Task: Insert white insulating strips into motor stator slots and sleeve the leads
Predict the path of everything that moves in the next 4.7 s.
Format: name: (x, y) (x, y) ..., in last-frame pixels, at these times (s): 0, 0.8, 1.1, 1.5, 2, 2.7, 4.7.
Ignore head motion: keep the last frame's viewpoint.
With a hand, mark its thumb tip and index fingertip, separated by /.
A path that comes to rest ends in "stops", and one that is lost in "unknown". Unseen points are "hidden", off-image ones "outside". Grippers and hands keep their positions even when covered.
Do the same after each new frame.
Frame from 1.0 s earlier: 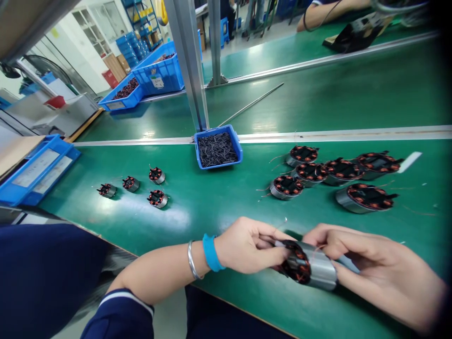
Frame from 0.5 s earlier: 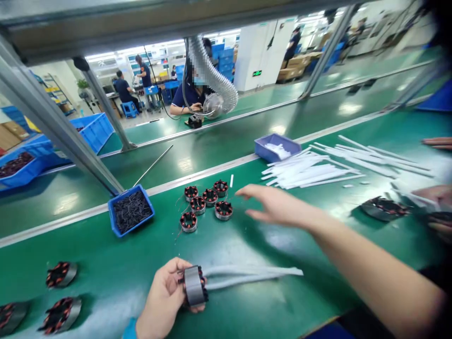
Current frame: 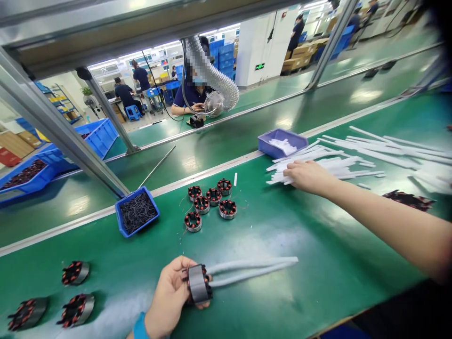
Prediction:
motor stator with copper windings: (198, 283) (179, 277) (147, 281) (164, 278) (169, 268) (191, 270) (165, 265)
bunch of white insulating strips: (325, 169) (242, 237) (236, 240) (241, 247) (248, 273) stops
left hand: (199, 275)/(199, 274) (179, 276)/(179, 242) (152, 273)/(157, 261) (169, 272)/(170, 261) (172, 262)/(173, 257) (188, 274)/(193, 256) (171, 270)/(171, 243)
right hand: (288, 174)/(288, 181) (205, 253)/(207, 256) (197, 256)/(190, 244) (205, 258)/(208, 267) (210, 252)/(214, 258) (195, 266)/(202, 276) (196, 274)/(201, 278)

